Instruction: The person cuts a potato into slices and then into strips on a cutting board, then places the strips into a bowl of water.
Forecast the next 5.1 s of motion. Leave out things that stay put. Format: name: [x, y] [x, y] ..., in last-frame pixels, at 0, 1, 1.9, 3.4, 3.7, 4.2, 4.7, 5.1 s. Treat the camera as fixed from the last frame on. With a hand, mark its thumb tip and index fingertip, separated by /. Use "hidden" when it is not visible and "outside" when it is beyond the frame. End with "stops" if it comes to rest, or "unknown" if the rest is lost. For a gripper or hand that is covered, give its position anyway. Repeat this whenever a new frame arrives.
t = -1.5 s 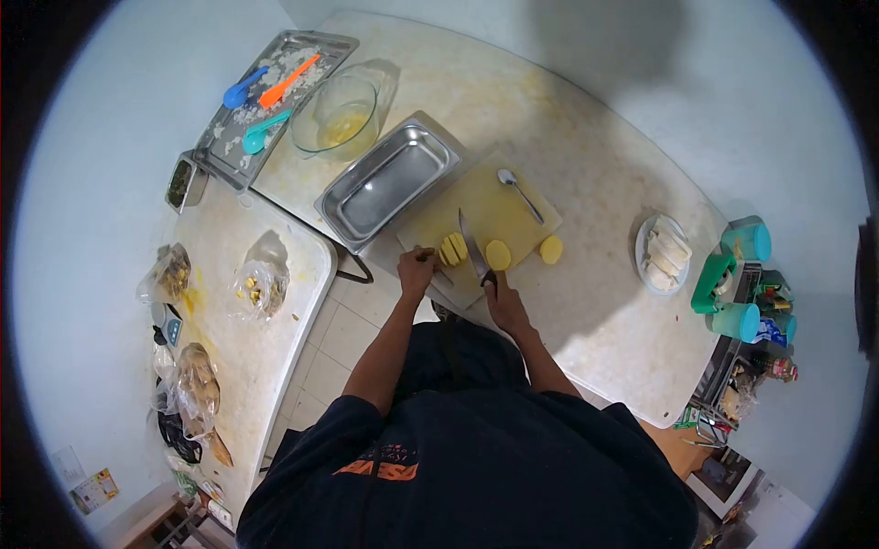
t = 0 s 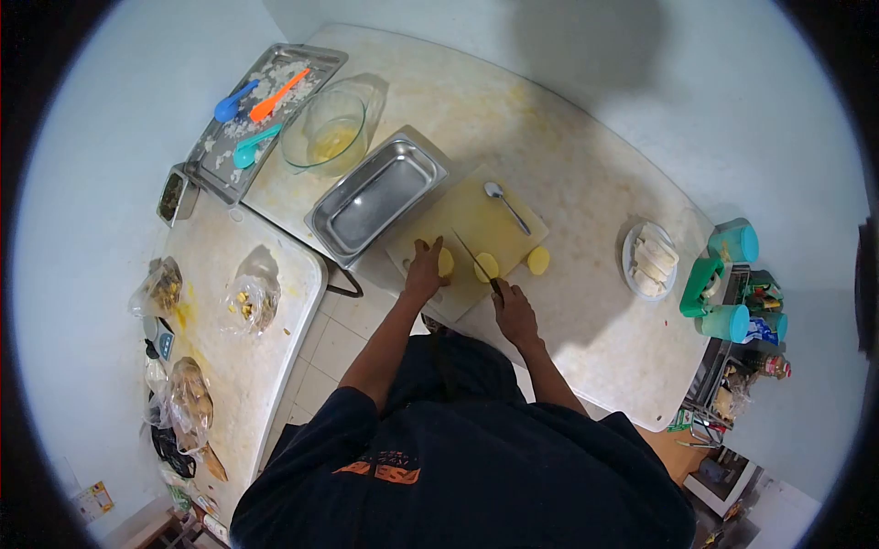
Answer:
black-handled kitchen knife: [481, 268] [473, 292] [464, 287] [468, 292] [460, 287] [448, 260] [461, 266] [514, 277]
bunch of potato strips: [444, 262] [442, 261] [443, 258] [441, 261] [431, 252] [394, 212] [346, 167] [342, 135]
left hand: [447, 283]/[439, 239] [443, 264]/[432, 255] [436, 258]/[427, 254] [438, 256]/[433, 248] [443, 253]/[427, 245] [392, 203]/[386, 203] [353, 160]/[350, 155] [449, 263]/[445, 257]
right hand: [496, 295]/[499, 281] [487, 306]/[486, 301] [480, 302]/[481, 290] [483, 308]/[486, 301] [477, 304]/[479, 293] [465, 282]/[466, 272] [479, 294]/[481, 284] [517, 305]/[522, 296]

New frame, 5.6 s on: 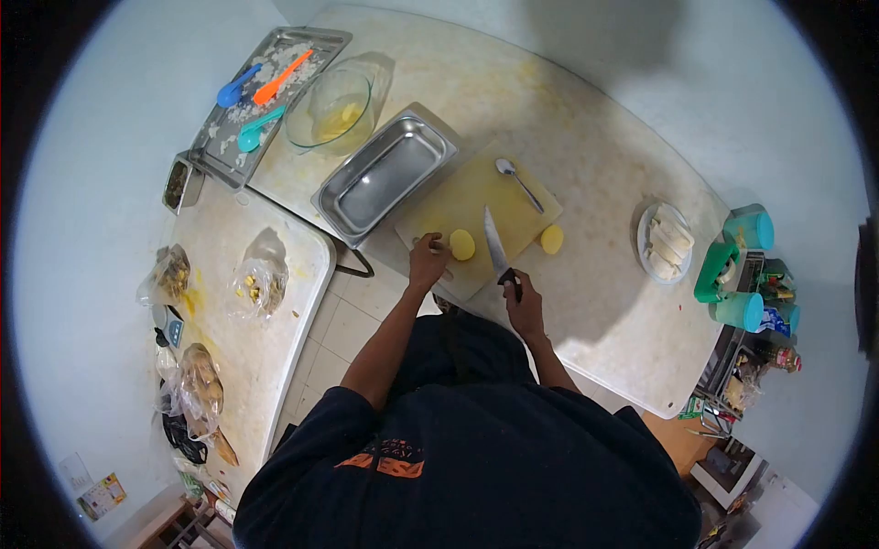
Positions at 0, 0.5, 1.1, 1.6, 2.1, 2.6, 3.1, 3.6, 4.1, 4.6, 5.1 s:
black-handled kitchen knife: [499, 255] [501, 272] [477, 259] [474, 256] [473, 256] [476, 241] [469, 257] [469, 259] [469, 252] [470, 259] [472, 251]
left hand: [449, 250]/[437, 233] [468, 261]/[454, 229] [467, 261]/[457, 232] [464, 259]/[459, 234] [461, 257]/[458, 232] [457, 260]/[456, 235] [454, 260]/[455, 236] [458, 259]/[454, 238] [458, 260]/[456, 237] [460, 262]/[460, 239] [465, 264]/[460, 240]
right hand: [508, 284]/[511, 274] [502, 296]/[507, 272] [483, 289]/[491, 272] [485, 285]/[494, 276] [485, 287]/[492, 280] [484, 275]/[496, 271] [476, 286]/[486, 278] [480, 293]/[490, 278] [481, 286]/[493, 275] stops

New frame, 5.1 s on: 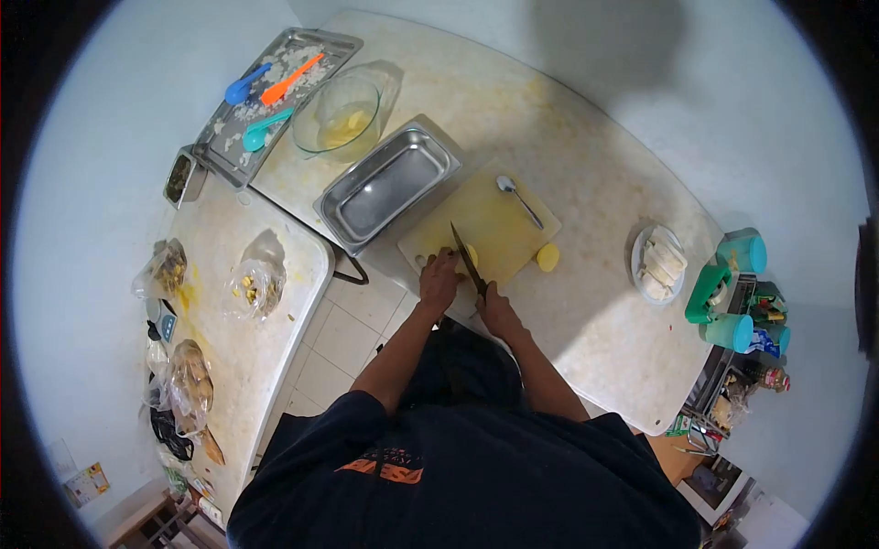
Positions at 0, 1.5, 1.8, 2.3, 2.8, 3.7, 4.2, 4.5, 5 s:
black-handled kitchen knife: [470, 265] [467, 283] [467, 284] [467, 282] [473, 269] [474, 279] [468, 278] [481, 270] [480, 271]
left hand: [462, 277]/[459, 254] [454, 274]/[456, 268] [455, 275]/[456, 269] [456, 275]/[456, 267] [445, 276]/[454, 264] [450, 260]/[450, 252] [449, 263]/[444, 254] [447, 259]/[441, 251] [462, 248]/[458, 242]

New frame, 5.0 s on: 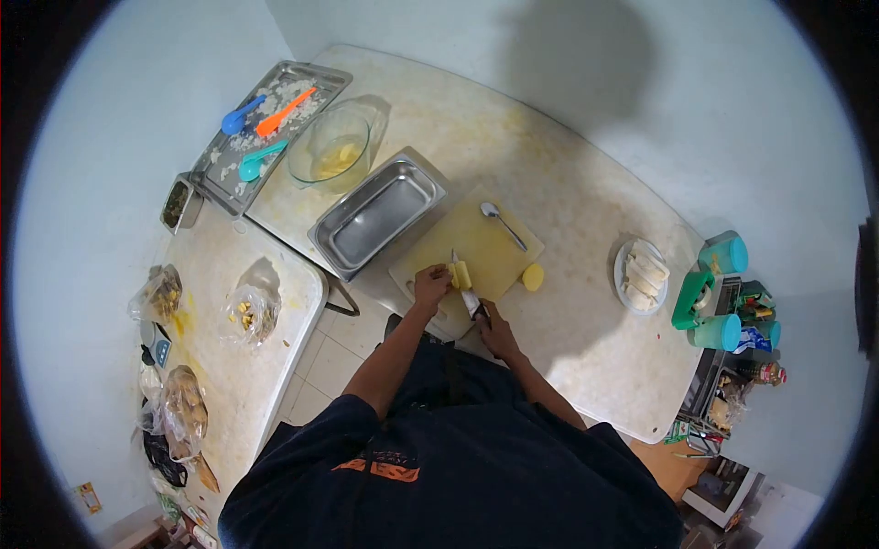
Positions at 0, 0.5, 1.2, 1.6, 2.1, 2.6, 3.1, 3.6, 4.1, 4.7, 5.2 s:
black-handled kitchen knife: [468, 294] [460, 285] [347, 155] [377, 178] [523, 267] [551, 246] [499, 253] [500, 271] [484, 290] [473, 293] [467, 295]
thick peeled potato slice: [460, 274] [451, 264] [343, 157] stops
rounded peeled potato slice: [533, 277] [533, 277] [533, 277] [533, 277] [533, 277] [531, 275] [470, 280] [453, 290] [463, 293] stops
left hand: [450, 272]/[446, 267] [436, 261]/[435, 257] [317, 169]/[319, 163] [355, 197]/[359, 190] [435, 288]/[433, 276] [435, 306]/[433, 285] [437, 309]/[435, 287] [442, 304]/[442, 279] [456, 286]/[445, 281] stops
right hand: [478, 316]/[482, 299] [471, 306]/[473, 289] [359, 177]/[358, 155] [390, 208]/[396, 197] [506, 300]/[520, 306] [519, 281]/[545, 278] [478, 286]/[488, 280] [496, 308]/[503, 306] [493, 321]/[500, 319] [486, 325]/[491, 315] [479, 328]/[487, 320]

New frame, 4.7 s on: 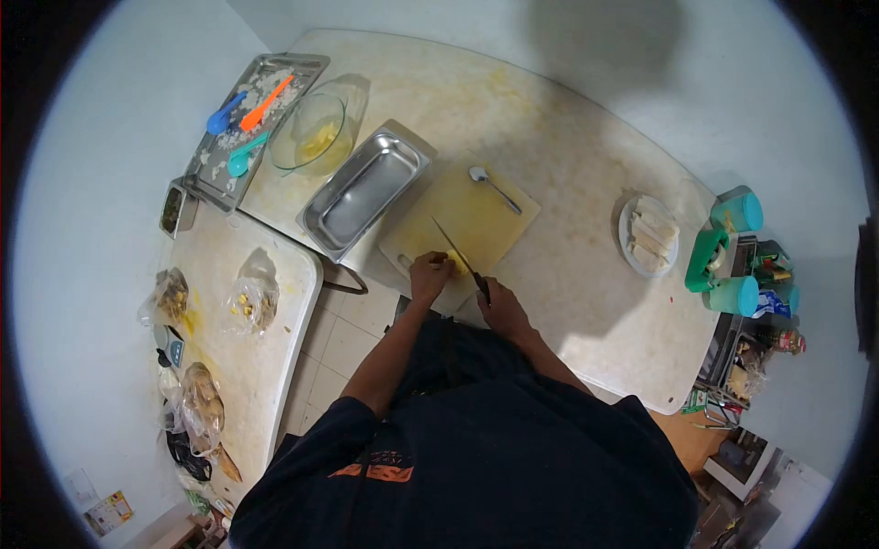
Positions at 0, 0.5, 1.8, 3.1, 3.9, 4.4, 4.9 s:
black-handled kitchen knife: [464, 262] [459, 265] [458, 263] [458, 267] [459, 271] [462, 263] [473, 246]
left hand: [451, 262]/[444, 255] [451, 260]/[441, 257] [437, 234]/[430, 227] [439, 229]/[434, 231] [439, 233]/[433, 237] [446, 232]/[439, 233] [454, 266]/[447, 256]
right hand: [480, 295]/[485, 283] [474, 298]/[482, 289] [474, 298]/[484, 285] [472, 301]/[483, 291] [475, 301]/[482, 290] [473, 293]/[486, 285] [480, 274]/[487, 284]

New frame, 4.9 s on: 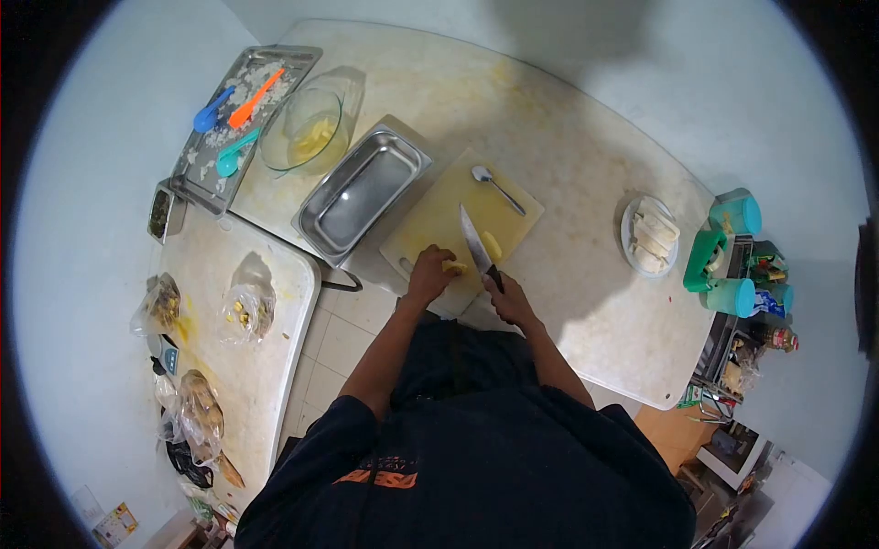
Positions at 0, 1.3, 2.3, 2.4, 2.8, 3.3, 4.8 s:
black-handled kitchen knife: [478, 250] [458, 269] [458, 270] [459, 270] [459, 270] [474, 256] [467, 254]
right hand: [486, 278]/[491, 288] [471, 298]/[477, 291] [472, 300]/[479, 291] [472, 300]/[479, 292] [471, 298]/[478, 290] [481, 287]/[490, 281] [478, 289]/[485, 281]

